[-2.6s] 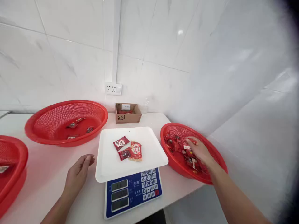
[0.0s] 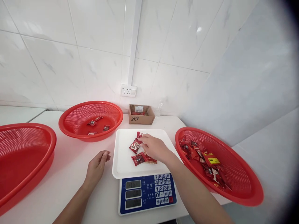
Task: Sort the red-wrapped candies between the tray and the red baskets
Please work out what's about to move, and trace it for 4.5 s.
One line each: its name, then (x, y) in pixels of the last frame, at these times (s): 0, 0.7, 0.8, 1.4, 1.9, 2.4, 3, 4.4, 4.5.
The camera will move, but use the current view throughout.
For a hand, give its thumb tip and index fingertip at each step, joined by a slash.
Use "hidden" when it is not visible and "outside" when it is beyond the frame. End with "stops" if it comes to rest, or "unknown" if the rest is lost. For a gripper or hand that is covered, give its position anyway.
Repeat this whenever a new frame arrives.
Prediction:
small red candy with white label: (140, 135) (140, 135) (140, 135) (140, 135) (140, 135) (140, 135) (140, 136) (142, 142) (142, 142)
small orange-red candy with yellow lettering: hidden (164, 146) (162, 142) (151, 140) (150, 140) hidden hidden (153, 146) (153, 146)
left hand: (108, 152)/(110, 154) (108, 152)/(109, 154) (108, 152)/(110, 154) (108, 152)/(110, 155) (109, 153)/(111, 155) (109, 153)/(110, 156) (108, 152)/(110, 155) (157, 178)/(155, 166) (157, 178)/(156, 165)
right hand: (143, 143)/(138, 142) (163, 147)/(161, 148) (162, 143)/(161, 144) (152, 141)/(148, 137) (150, 144)/(145, 138) (142, 147)/(136, 142) (144, 139)/(139, 135) (156, 146)/(150, 146) (156, 147)/(151, 146)

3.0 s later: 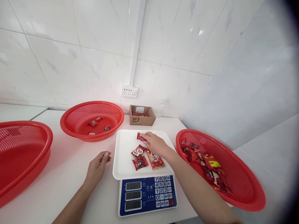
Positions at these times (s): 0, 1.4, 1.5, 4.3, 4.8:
small red candy with white label: (141, 138) (143, 144) stops
red plastic basket: (93, 120) (93, 120) (93, 120) hidden outside
left hand: (108, 153)/(111, 156) (157, 180)/(155, 167) (158, 180)/(156, 167) unknown
right hand: (145, 140)/(140, 136) (157, 148)/(151, 147) (157, 149)/(152, 147) (186, 166)/(183, 155) (186, 165)/(183, 156)

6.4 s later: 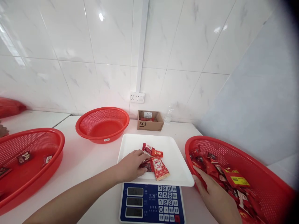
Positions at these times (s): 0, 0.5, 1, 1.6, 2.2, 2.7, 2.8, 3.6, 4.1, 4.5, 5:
dark red candy packet with white lettering: (143, 161) (139, 147) (111, 120) hidden hidden hidden hidden hidden hidden hidden hidden
small dark red candy: (148, 167) (148, 167) (148, 167) (148, 167) (148, 167) (148, 167) (148, 167) (113, 124) (100, 134) stops
red and gold patterned packet: (159, 167) (159, 167) (159, 167) (159, 167) (159, 167) (159, 167) (159, 167) (159, 167) (161, 171) (146, 159) (121, 148)
small red candy with white label: (148, 149) (148, 149) (148, 149) (149, 149) (135, 141) hidden hidden hidden hidden hidden hidden
left hand: (147, 170)/(152, 160) (140, 147)/(143, 148) (113, 122)/(113, 117) (148, 152)/(148, 149) (136, 142)/(136, 141) (115, 123)/(113, 119) (123, 130)/(121, 128) (117, 126)/(120, 126) (158, 178)/(168, 168) (147, 164)/(150, 154) (123, 149)/(125, 144)
right hand: (197, 175)/(194, 169) (197, 176)/(195, 169) (197, 176)/(194, 169) (197, 176)/(194, 169) (197, 176)/(195, 169) (197, 176)/(195, 169) (197, 176)/(195, 169) (197, 176)/(196, 170) (197, 176)/(195, 168) (186, 168)/(185, 158) (158, 160)/(151, 154)

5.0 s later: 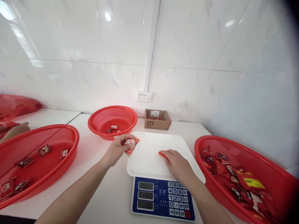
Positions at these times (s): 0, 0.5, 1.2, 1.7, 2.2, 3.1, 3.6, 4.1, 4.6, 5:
red and gold patterned packet: (130, 144) (125, 137) (119, 128) stops
small orange-red candy with yellow lettering: (163, 154) (164, 159) (155, 168) (133, 139) (121, 123) stops
dark red and black candy: hidden hidden hidden hidden hidden hidden (154, 157) (154, 157) (149, 160) (157, 163)
red candy with gold lettering: hidden hidden hidden hidden hidden (218, 152) (172, 147) (165, 148) stops
left hand: (135, 145)/(136, 140) (134, 126)/(134, 124) (162, 162)/(159, 171) (121, 122)/(116, 117) unknown
right hand: (167, 156)/(160, 151) (169, 158)/(163, 153) (162, 162)/(159, 162) (212, 167)/(205, 161) unknown

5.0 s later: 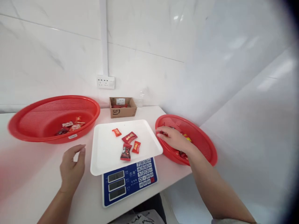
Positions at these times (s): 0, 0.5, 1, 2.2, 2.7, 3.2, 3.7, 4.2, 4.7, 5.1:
red candy with gold lettering: (129, 138) (129, 138) (129, 138) hidden (133, 141) (135, 145) stops
red LOVE packet with yellow label: (187, 138) (187, 138) hidden (123, 135) (123, 134) (125, 134) (126, 125) (134, 138) (134, 142) (133, 139)
left hand: (83, 149)/(84, 146) (86, 150)/(87, 146) (86, 149)/(86, 146) (86, 149)/(87, 147) (82, 149)/(84, 146) (118, 143)/(125, 135) (121, 126)/(125, 121) (133, 136)/(134, 133) (136, 140)/(138, 137) (133, 137)/(135, 136)
right hand: (159, 135)/(155, 132) (181, 145)/(178, 140) unknown

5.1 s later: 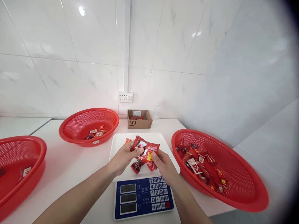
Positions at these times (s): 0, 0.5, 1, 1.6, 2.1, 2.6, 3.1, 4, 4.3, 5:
red LOVE packet with yellow label: (146, 151) (142, 148) (151, 147) (147, 150) (146, 147) (144, 145) stops
left hand: (146, 148)/(147, 148) (142, 145)/(144, 142) (146, 152)/(146, 146) (144, 147)/(144, 148) (146, 146)/(143, 144) (145, 141)/(140, 142) (143, 138)/(142, 140) (144, 138)/(142, 140) (146, 139)/(140, 142) (145, 142)/(144, 141)
right hand: (150, 151)/(147, 156) (148, 151)/(145, 154) (153, 148)/(148, 151) (150, 149)/(146, 152) (145, 145)/(145, 149) (144, 142)/(143, 145) (144, 141)/(142, 142) (144, 141)/(141, 139) (146, 139)/(143, 141) (146, 140)/(142, 141)

